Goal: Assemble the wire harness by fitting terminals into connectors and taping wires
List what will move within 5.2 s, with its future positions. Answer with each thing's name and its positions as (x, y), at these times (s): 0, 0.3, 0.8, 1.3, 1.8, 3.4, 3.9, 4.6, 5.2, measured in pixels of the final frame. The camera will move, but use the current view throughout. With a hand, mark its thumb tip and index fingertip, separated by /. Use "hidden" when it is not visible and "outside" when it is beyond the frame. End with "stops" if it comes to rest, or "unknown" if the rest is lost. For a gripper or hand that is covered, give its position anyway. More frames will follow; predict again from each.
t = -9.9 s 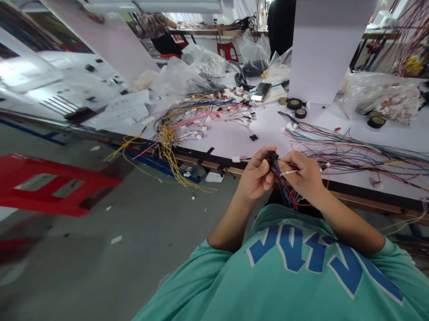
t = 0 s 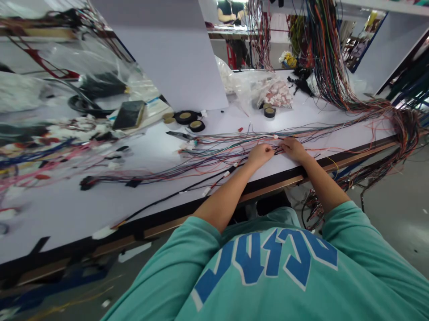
yellow wire: (334, 164) (334, 164) (274, 153) (272, 154) (259, 161) (237, 175) (224, 185) (219, 194) (208, 196)
left hand: (272, 152)/(273, 156) (275, 154)/(270, 158) (269, 158)/(268, 159) (265, 157)/(264, 162) (253, 167)/(253, 170) (248, 191)/(231, 199) (197, 172)/(208, 176) (197, 190)/(201, 204) (149, 188)/(159, 188)

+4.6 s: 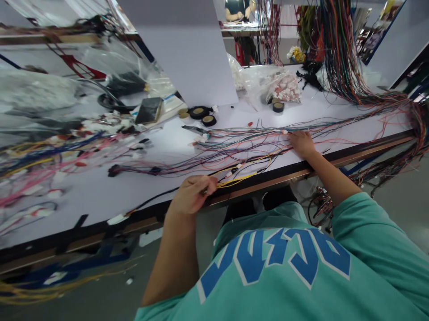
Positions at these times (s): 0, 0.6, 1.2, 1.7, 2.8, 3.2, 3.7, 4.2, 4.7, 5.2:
yellow wire: (231, 181) (222, 180) (215, 171) (225, 158) (237, 162) (239, 160) (236, 160) (231, 162) (228, 162) (216, 203)
left hand: (212, 177)/(214, 191) (170, 173)/(178, 174) (142, 175)/(153, 178) (162, 167)/(169, 171) (171, 174)/(175, 173) (168, 175)/(174, 170) (171, 176)/(176, 172) (171, 177)/(175, 172) (149, 167)/(154, 172) (181, 208)/(194, 217)
right hand: (290, 139)/(288, 141) (291, 138)/(289, 140) (274, 155)/(271, 151) (271, 156)/(272, 159) (274, 153)/(274, 153) (278, 150)/(272, 147) (275, 147)/(274, 148) (278, 145)/(275, 149) (269, 147)/(265, 148) (262, 149)/(256, 149)

